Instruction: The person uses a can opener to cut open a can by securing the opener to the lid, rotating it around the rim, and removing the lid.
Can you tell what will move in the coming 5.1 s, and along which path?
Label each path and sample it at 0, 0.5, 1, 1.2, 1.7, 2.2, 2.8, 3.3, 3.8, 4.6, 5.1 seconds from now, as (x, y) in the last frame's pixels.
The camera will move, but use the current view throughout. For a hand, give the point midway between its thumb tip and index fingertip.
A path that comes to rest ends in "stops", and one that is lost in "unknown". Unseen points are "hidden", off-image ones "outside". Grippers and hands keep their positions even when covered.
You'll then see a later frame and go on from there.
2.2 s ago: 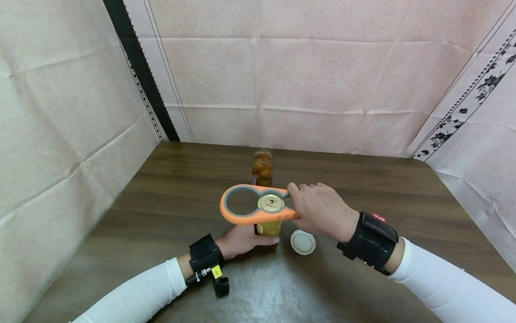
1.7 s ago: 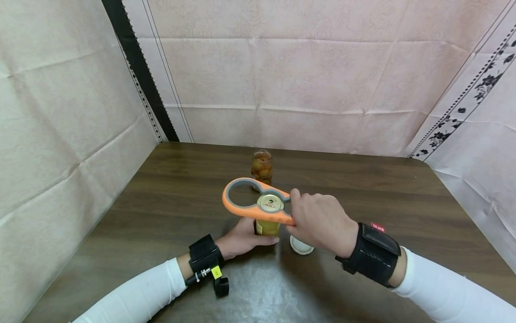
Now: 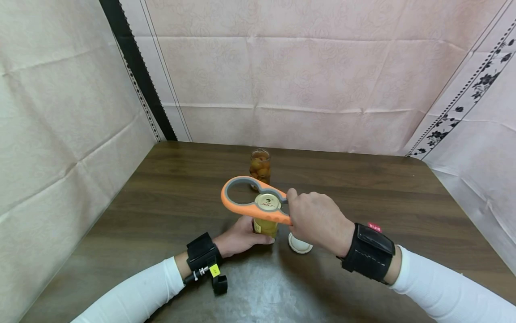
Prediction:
right hand: (292, 217) (291, 215) (293, 212) (293, 212) (293, 210) (293, 207) (292, 205) (292, 202) (291, 198) (290, 195) (286, 191)

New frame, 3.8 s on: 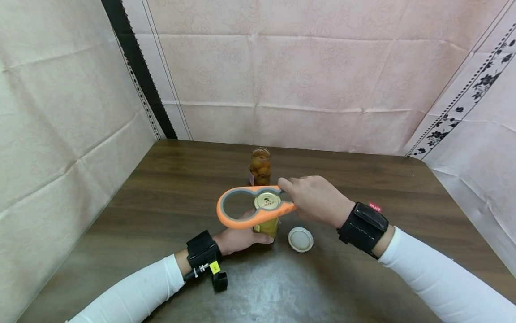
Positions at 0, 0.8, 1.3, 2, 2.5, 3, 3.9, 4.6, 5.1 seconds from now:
right hand: (292, 197) (290, 194) (287, 190) (284, 186) (283, 186) (282, 185) (280, 184) (277, 181) (277, 180)

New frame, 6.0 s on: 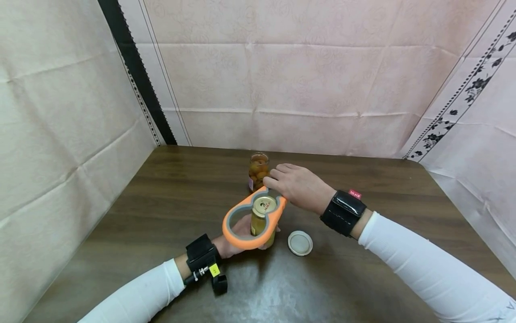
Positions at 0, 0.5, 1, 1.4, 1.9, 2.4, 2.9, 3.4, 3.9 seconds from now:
right hand: (272, 185) (271, 184) (268, 184) (265, 186) (263, 186) (262, 187) stops

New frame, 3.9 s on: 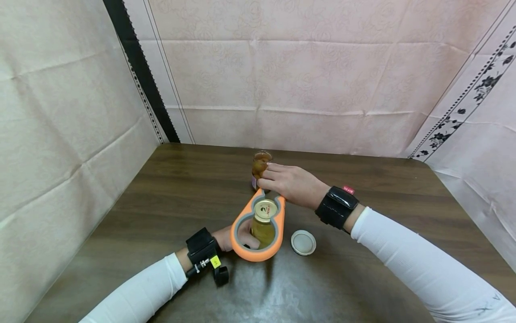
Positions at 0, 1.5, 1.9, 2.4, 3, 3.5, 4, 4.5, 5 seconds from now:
orange and gray jar opener: (262, 219) (261, 216) (261, 214) (261, 212) (261, 209) (262, 203) (267, 202) (277, 201) (285, 200)
gold jar lid with white underside: (266, 209) (266, 208) (266, 207) (266, 207) (265, 206) (266, 202) (271, 201) (280, 200) (289, 199)
left hand: (270, 218) (271, 212) (274, 233) (271, 238) stops
right hand: (264, 188) (267, 189) (269, 190) (269, 192) (266, 199) (268, 199) (276, 199) (291, 200) (301, 206)

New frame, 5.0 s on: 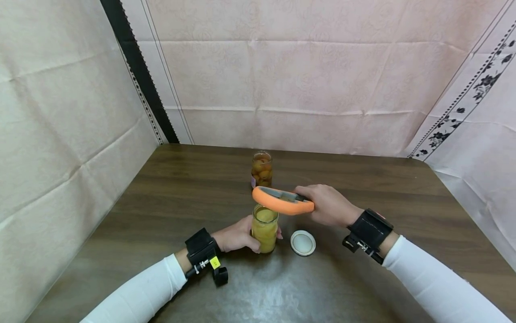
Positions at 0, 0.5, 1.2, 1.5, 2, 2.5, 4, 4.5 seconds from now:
orange and gray jar opener: (285, 200) (291, 200) (296, 199) (299, 198) (303, 198) (307, 200) (325, 202) (325, 206)
gold jar lid with white underside: (288, 199) (292, 202) (299, 206) (303, 206) (307, 206) (309, 207) (325, 204) (325, 208)
right hand: (301, 206) (308, 211) (316, 222) (318, 226) (320, 228) (322, 232) (327, 239) (327, 242)

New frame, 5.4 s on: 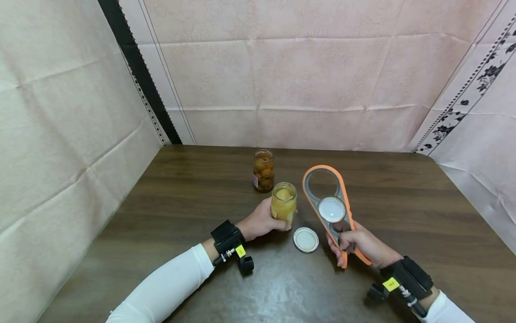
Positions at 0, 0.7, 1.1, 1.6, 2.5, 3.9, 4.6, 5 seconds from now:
orange and gray jar opener: (331, 207) (338, 208) (343, 208) (347, 208) (345, 209) (341, 212) (346, 211) (340, 213)
glass jar of yellow fruit: (283, 205) (293, 195) (295, 189) (301, 179) (303, 173) stops
gold jar lid with white underside: (332, 209) (338, 210) (343, 209) (347, 210) (346, 211) (342, 214) (345, 213) (340, 216)
left hand: (291, 216) (299, 206) (301, 199) (306, 187) (309, 176) (304, 174) (296, 180) (281, 187)
right hand: (333, 244) (338, 246) (343, 244) (345, 245) (345, 246) (342, 249) (343, 246) (336, 250)

